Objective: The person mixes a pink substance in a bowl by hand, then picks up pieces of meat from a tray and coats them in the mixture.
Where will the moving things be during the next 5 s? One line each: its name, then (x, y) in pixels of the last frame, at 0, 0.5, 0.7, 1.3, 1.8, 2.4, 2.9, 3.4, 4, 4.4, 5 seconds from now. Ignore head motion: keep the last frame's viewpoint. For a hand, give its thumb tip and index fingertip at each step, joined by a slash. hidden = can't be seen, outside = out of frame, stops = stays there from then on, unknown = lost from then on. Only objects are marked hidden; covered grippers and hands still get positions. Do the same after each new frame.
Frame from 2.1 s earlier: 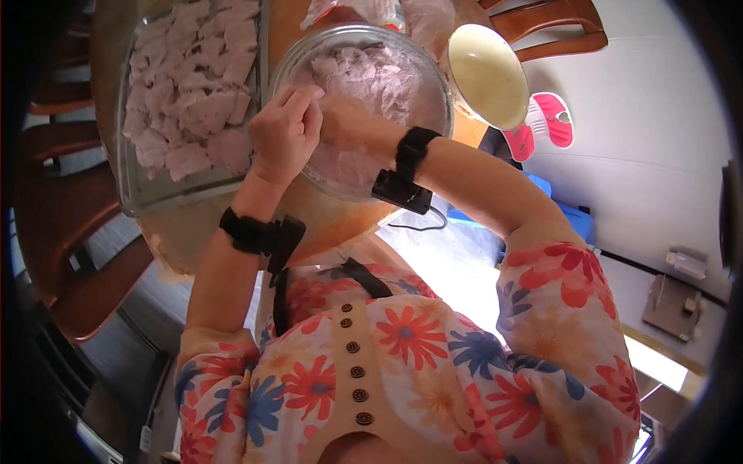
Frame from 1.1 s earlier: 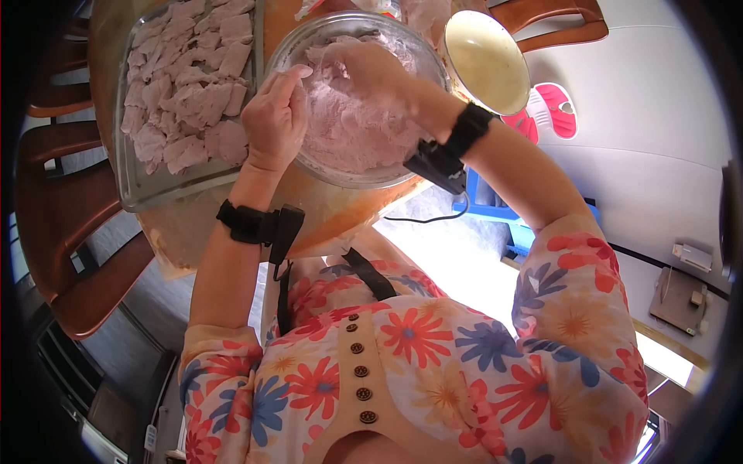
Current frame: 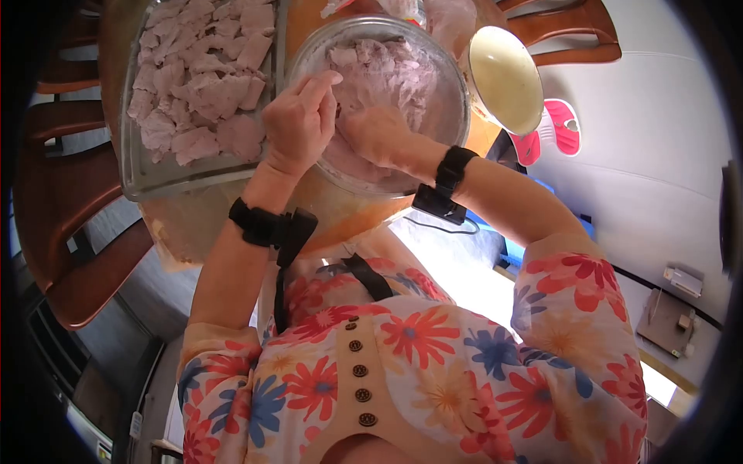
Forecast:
flour-coated meat slice: (354, 144) (357, 161) (370, 138) (371, 114) (372, 93) (365, 112) (357, 120) (367, 102) (287, 64) (182, 91) hidden
flour-coated meat slice: hidden hidden hidden hidden hidden hidden hidden hidden hidden (397, 119) (383, 110)
left hand: (323, 91)/(336, 79) (325, 91)/(339, 78) (323, 90)/(338, 79) (328, 89)/(343, 78) (324, 90)/(339, 79) (324, 90)/(336, 79) (327, 91)/(340, 81) (339, 99)/(346, 83) (276, 82)/(270, 71) (180, 88)/(177, 90) (326, 88)/(332, 81)
right hand: (354, 135)/(353, 136) (354, 163)/(375, 158) (354, 135)/(368, 143) (345, 96)/(343, 89) (360, 100)/(360, 88) (359, 120)/(366, 117) (360, 108)/(358, 97) (381, 95)/(378, 84) (406, 113)/(411, 101) (396, 108)/(402, 95) (381, 103)/(373, 94)

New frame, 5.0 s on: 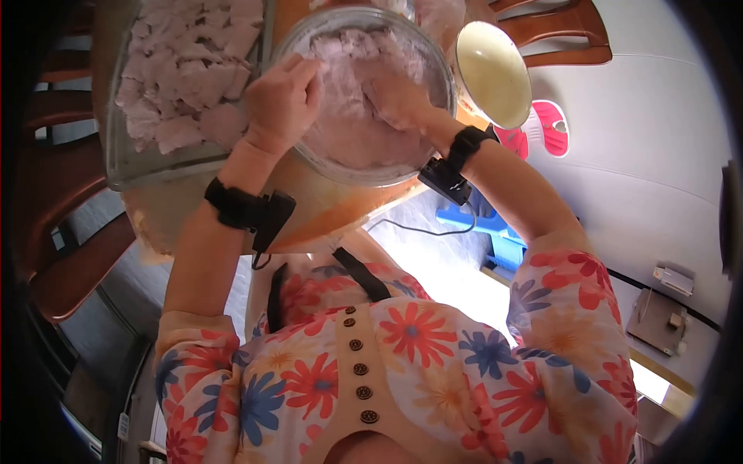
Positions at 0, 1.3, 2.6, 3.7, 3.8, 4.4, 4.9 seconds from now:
flour-coated meat slice: (371, 102) (374, 117) (365, 115) (364, 109) (371, 102) (364, 109) (361, 105)
right hand: (370, 95)/(362, 85) (381, 137)/(381, 123) (365, 109)/(366, 107) (369, 112)/(364, 114) (367, 98)/(367, 92) (352, 116)/(362, 98) (364, 109)/(369, 106)

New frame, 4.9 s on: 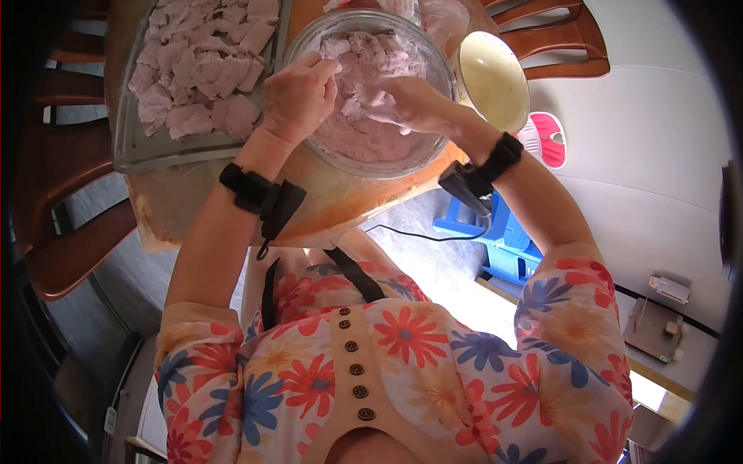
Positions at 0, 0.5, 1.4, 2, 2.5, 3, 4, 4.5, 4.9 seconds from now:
flour-coated meat slice: (366, 104) (353, 88) hidden hidden (361, 106) (380, 105) (368, 106) (204, 33) hidden
flour-coated meat slice: hidden hidden hidden hidden hidden hidden hidden (398, 50) (373, 112)
left hand: (327, 76)/(335, 68) (331, 77)/(336, 72) (329, 75)/(338, 67) (331, 77)/(338, 71) (331, 77)/(339, 69) (329, 78)/(332, 74) (357, 96)/(351, 85) (195, 28)/(191, 29) (208, 39)/(205, 32)
right hand: (368, 108)/(373, 106) (353, 95)/(346, 85) (344, 96)/(348, 96) (349, 103)/(345, 102) (360, 126)/(364, 114) (374, 105)/(383, 94) (376, 107)/(373, 96) (387, 62)/(390, 44) (379, 117)/(373, 114)

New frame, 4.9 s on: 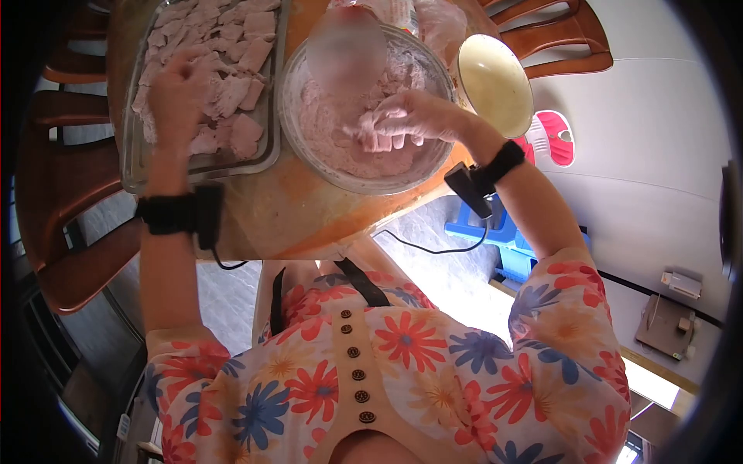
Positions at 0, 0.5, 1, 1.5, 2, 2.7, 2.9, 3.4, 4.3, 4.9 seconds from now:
flour-coated meat slice: (371, 125) (381, 120) (379, 124) (353, 122) (360, 119) (371, 114) (372, 116) (353, 115) (369, 111) (363, 112)
flour-coated meat slice: (376, 143) (365, 155) stops
left hand: (205, 60)/(202, 53) (329, 99)/(337, 92) (332, 99)/(338, 92) (333, 103)/(338, 94) stops
right hand: (379, 130)/(374, 126) (375, 115)/(377, 110) (394, 143)/(392, 126) (356, 135)/(365, 130) (356, 121)/(358, 116) (393, 122)/(397, 105) (405, 150)/(407, 142) (358, 119)/(352, 116) (379, 110)/(387, 100) (380, 114)/(384, 107)

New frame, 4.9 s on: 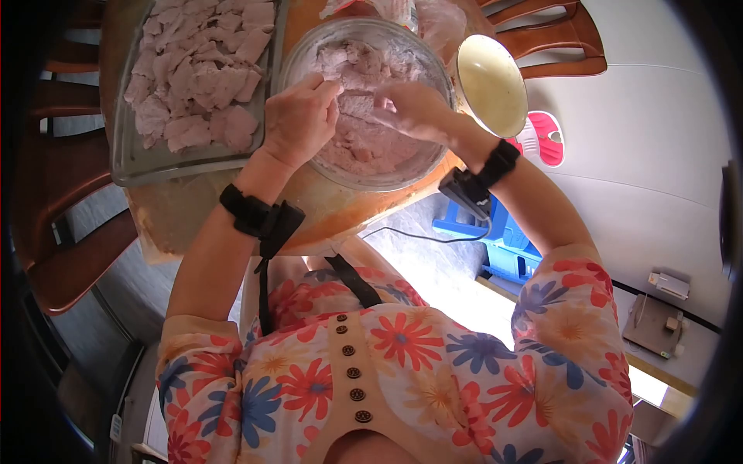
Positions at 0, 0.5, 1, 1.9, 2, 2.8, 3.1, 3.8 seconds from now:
flour-coated meat slice: (362, 108) hidden hidden (363, 96) (363, 97) (377, 88) (277, 40) hidden
left hand: (329, 98)/(335, 93) (331, 98)/(338, 90) (332, 97)/(339, 90) (332, 100)/(339, 91) (332, 100)/(339, 92) (305, 94)/(309, 88) (272, 121)/(277, 114) (301, 101)/(308, 94)
right hand: (378, 110)/(382, 103) (353, 102)/(354, 104) (360, 104)/(355, 105) (355, 106)/(350, 91) (361, 108)/(361, 91) (371, 92)/(380, 82) (278, 43)/(299, 33) (364, 152)/(370, 129)

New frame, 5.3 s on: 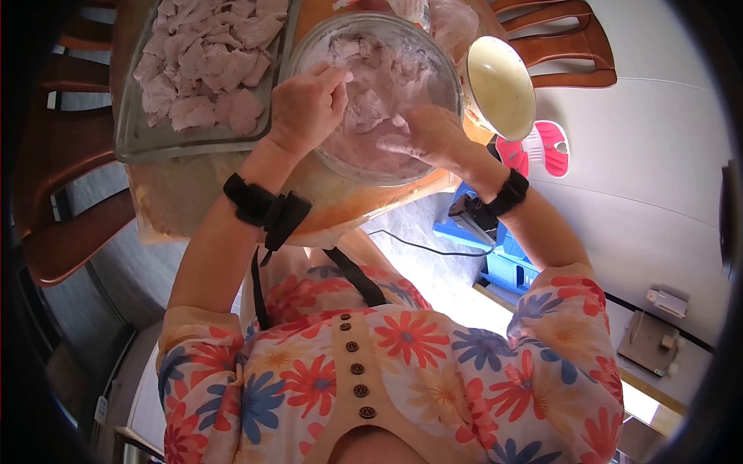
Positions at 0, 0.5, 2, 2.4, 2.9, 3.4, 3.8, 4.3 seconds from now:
flour-coated meat slice: (369, 113) (370, 102) (385, 87) (373, 101) (361, 104) (366, 102) (371, 101) (376, 100)
right hand: (382, 143)/(392, 130) (369, 98)/(371, 90) (375, 95)/(383, 85) (369, 153)/(379, 140) (353, 109)/(355, 105) (362, 102)/(365, 103) (366, 85)/(352, 68) (373, 122)/(370, 105)

